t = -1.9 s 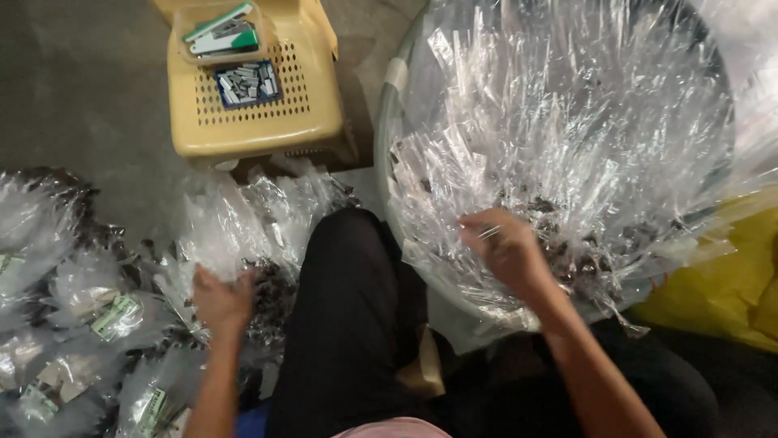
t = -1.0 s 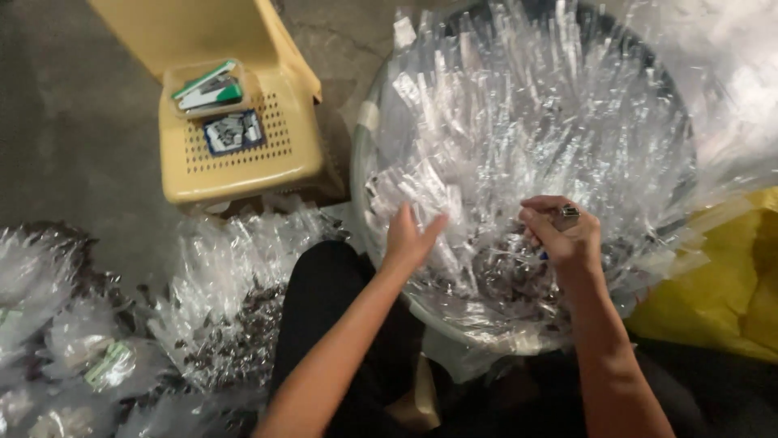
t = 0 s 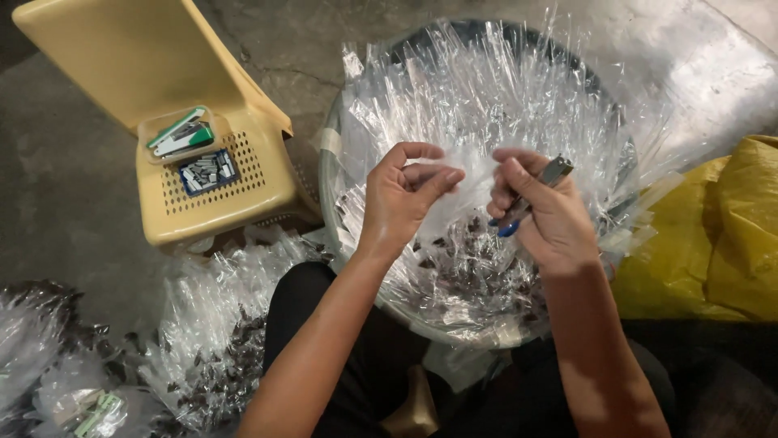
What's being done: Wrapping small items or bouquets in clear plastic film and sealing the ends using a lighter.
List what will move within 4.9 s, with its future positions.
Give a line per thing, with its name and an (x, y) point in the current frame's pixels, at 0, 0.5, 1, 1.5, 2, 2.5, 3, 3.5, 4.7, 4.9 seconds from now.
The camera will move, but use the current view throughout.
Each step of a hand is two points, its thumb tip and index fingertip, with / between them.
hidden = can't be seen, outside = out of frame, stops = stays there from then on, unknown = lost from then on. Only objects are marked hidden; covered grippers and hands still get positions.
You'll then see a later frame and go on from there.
blue and metal stapler: (535, 192) (531, 186) (550, 178) (514, 184) (482, 208) (496, 193) (535, 201) (498, 234) (493, 165) (514, 161)
bunch of clear plastic sleeves: (468, 195) (464, 200) (461, 192) (449, 204) (434, 207) (453, 255) (207, 327) (202, 315) hidden hidden
left hand: (459, 173)/(441, 153) (461, 183)/(419, 124) (441, 180)/(397, 114) (449, 229)/(456, 177) (430, 202)/(439, 231) (444, 287)/(440, 306) (240, 353)/(211, 355) (280, 293)/(233, 308) (449, 200)/(441, 207) (427, 166)/(425, 186)
right hand: (510, 164)/(501, 153) (480, 186)/(480, 159) (494, 181)/(500, 158) (446, 192)/(460, 180) (467, 183)/(457, 172) (505, 127)/(504, 163) (532, 169)/(532, 173) (484, 193)/(485, 220) (477, 172)/(480, 169) (497, 160)/(497, 160)

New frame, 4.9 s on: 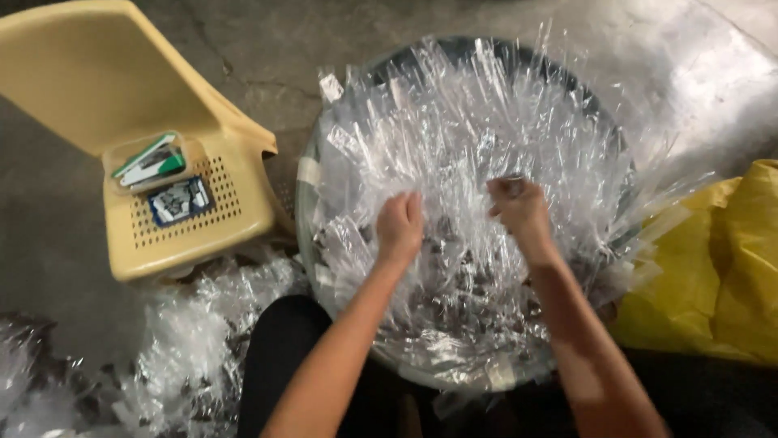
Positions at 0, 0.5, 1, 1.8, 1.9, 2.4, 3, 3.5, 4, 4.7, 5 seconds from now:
blue and metal stapler: (512, 189) (529, 224) (537, 219) (567, 233) (561, 234) (544, 243) (643, 239) (594, 224) (569, 240) (562, 242) (546, 247)
bunch of clear plastic sleeves: (468, 209) (453, 244) (464, 286) (481, 274) (480, 279) (465, 327) (526, 278) (527, 264) (509, 282) (503, 291) (486, 291)
left hand: (418, 196)/(417, 216) (450, 196)/(432, 178) (463, 226)/(456, 207) (339, 175)/(331, 175) (357, 179)/(349, 174) (455, 258)/(463, 161) (436, 273)/(434, 267) (468, 199)/(470, 194) (481, 256)/(501, 230) (455, 261)/(489, 239) (494, 323)/(492, 241)
right hand: (494, 187)/(494, 187) (478, 217)/(481, 187) (481, 205)/(488, 198) (511, 222)/(519, 216) (507, 226)/(514, 219) (477, 249)/(480, 215) (577, 224)/(580, 225) (538, 229)/(539, 190) (519, 234)/(509, 206) (520, 247)/(498, 218) (488, 256)/(490, 246)

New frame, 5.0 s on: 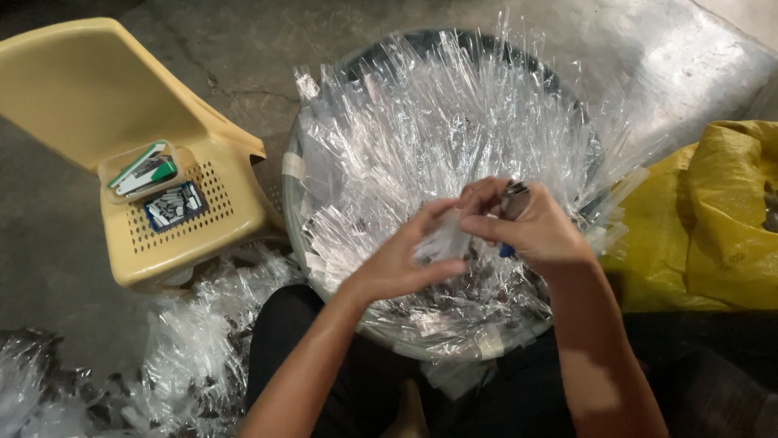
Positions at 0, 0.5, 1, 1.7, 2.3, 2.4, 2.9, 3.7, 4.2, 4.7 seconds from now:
blue and metal stapler: (512, 209) (489, 208) (485, 193) (507, 233) (545, 193) (547, 189) (503, 200) (505, 191) (503, 195) (581, 196)
bunch of clear plastic sleeves: (445, 237) (437, 215) (434, 263) (195, 347) (187, 347) hidden hidden hidden hidden hidden
bunch of clear plastic sleeves: hidden hidden hidden hidden (471, 211) (466, 209) (425, 209) (439, 215) (436, 232) (477, 197)
left hand: (467, 280)/(463, 210) (441, 224)/(451, 256) (441, 286)/(438, 298) (232, 358)/(205, 372) (382, 245)/(388, 263) (377, 223)/(384, 242) (411, 190)/(401, 167) (426, 240)/(443, 190) (426, 254)/(450, 205) (383, 216)/(395, 206)
right hand: (460, 223)/(462, 214) (463, 184)/(465, 169) (471, 156)/(462, 201) (493, 244)/(497, 246) (503, 183)/(498, 178) (501, 181)/(511, 168) (458, 209)/(455, 170) (464, 189)/(451, 162) (465, 196)/(455, 179) (511, 199)/(520, 193)

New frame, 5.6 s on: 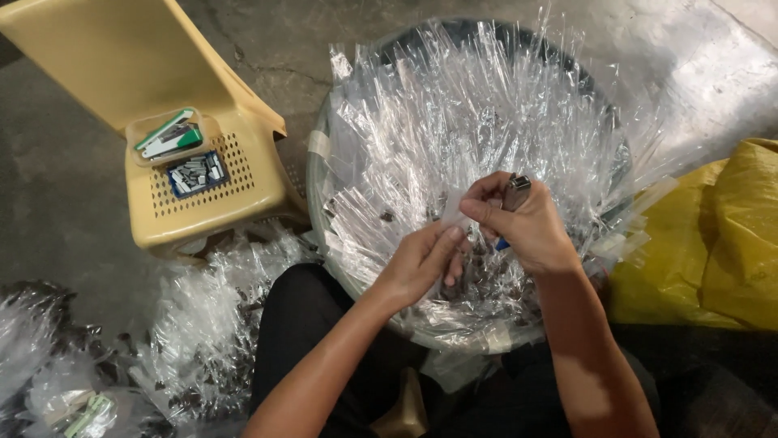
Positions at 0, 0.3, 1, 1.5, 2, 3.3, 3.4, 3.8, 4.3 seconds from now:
blue and metal stapler: (513, 202) (512, 197) (498, 196) (456, 176) (463, 180) (506, 159) (513, 168) (480, 191) (569, 192)
bunch of clear plastic sleeves: (453, 225) (449, 222) (432, 265) (204, 319) (192, 310) hidden hidden hidden hidden
bunch of clear plastic sleeves: hidden hidden hidden hidden (438, 194) (424, 188) (421, 204) (420, 228) (457, 218)
left hand: (456, 231)/(469, 251) (446, 227)/(455, 256) (413, 305)/(414, 315) (231, 351)/(212, 358) (379, 232)/(362, 232) (393, 172)/(396, 172) (390, 174)/(389, 178) (433, 213)/(424, 220) (416, 221)/(408, 245)
right hand: (460, 204)/(467, 198) (483, 174)/(495, 160) (490, 163)/(481, 193) (435, 179)/(442, 177) (442, 182)/(443, 175) (471, 149)/(477, 148) (470, 170)/(467, 163) (436, 204)/(427, 193) (517, 198)/(519, 197)

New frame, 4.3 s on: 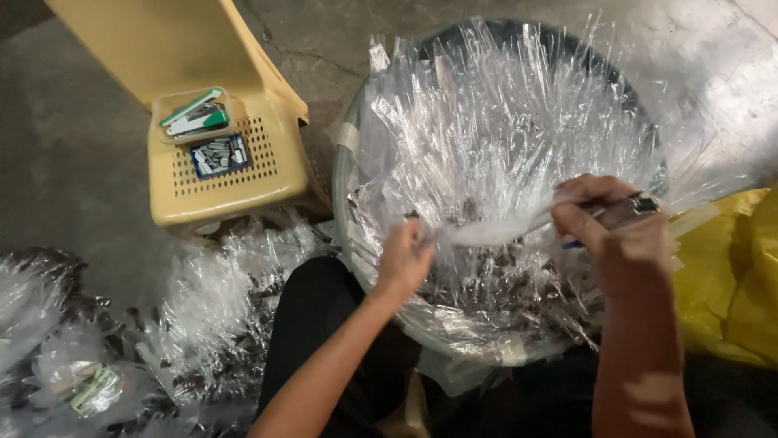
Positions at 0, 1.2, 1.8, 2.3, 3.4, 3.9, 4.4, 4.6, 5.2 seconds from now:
blue and metal stapler: (617, 214) (554, 208) (495, 204) (514, 191) (598, 179) (562, 198) (612, 196) (641, 201) (608, 191)
bunch of clear plastic sleeves: (492, 229) (489, 233) (468, 242) (168, 267) hidden hidden hidden hidden hidden
bunch of clear plastic sleeves: hidden hidden hidden hidden (520, 188) (502, 190) (522, 215) (532, 187) (531, 209)
left hand: (444, 226)/(433, 249) (496, 234)/(504, 261) (472, 246)/(471, 278) (202, 299)/(207, 313) (427, 141)/(423, 142) (481, 194)/(492, 156) (498, 261)/(504, 257) (417, 168)/(399, 148) (464, 121)/(472, 110)
right hand: (560, 214)/(563, 214) (498, 207)/(503, 204) (490, 162)/(477, 204) (491, 189)/(490, 191) (543, 171)/(549, 169) (520, 197)/(522, 161) (551, 192)/(557, 192) (581, 194)/(586, 199) (551, 188)/(553, 181)

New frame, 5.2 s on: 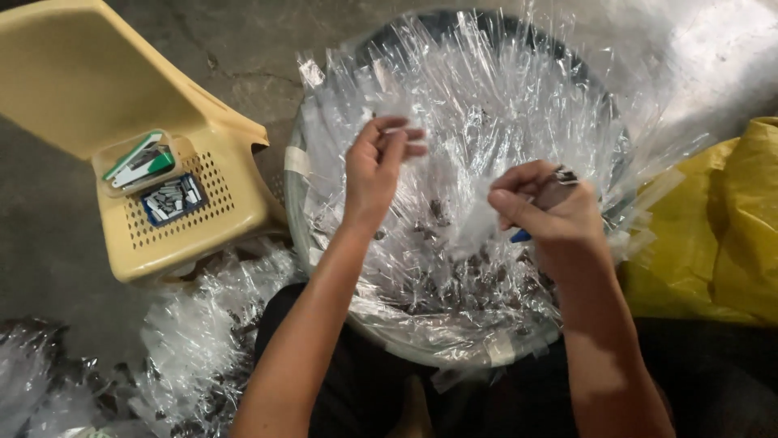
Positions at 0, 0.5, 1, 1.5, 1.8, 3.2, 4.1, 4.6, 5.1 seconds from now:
blue and metal stapler: (551, 192) (545, 197) (516, 206) (556, 207) (549, 197) (489, 219) (455, 197) (386, 247) (465, 213)
bunch of clear plastic sleeves: (477, 221) (468, 218) (445, 238) (452, 199) (461, 236) (417, 283) (384, 291) (202, 346) (190, 340)
left hand: (399, 136)/(405, 123) (450, 219)/(465, 179) (456, 259)/(464, 213) (340, 195)/(314, 181) (334, 188)/(334, 183) (424, 264)/(445, 289) (372, 329)/(369, 343) (235, 376)/(216, 369) (343, 186)/(316, 173)
right hand: (492, 197)/(495, 187) (496, 195)/(485, 159) (465, 220)/(472, 208) (498, 218)/(505, 214) (496, 206)/(500, 199) (420, 225)/(436, 218) (441, 156)/(439, 202) (378, 259)/(392, 250) (433, 213)/(439, 208)

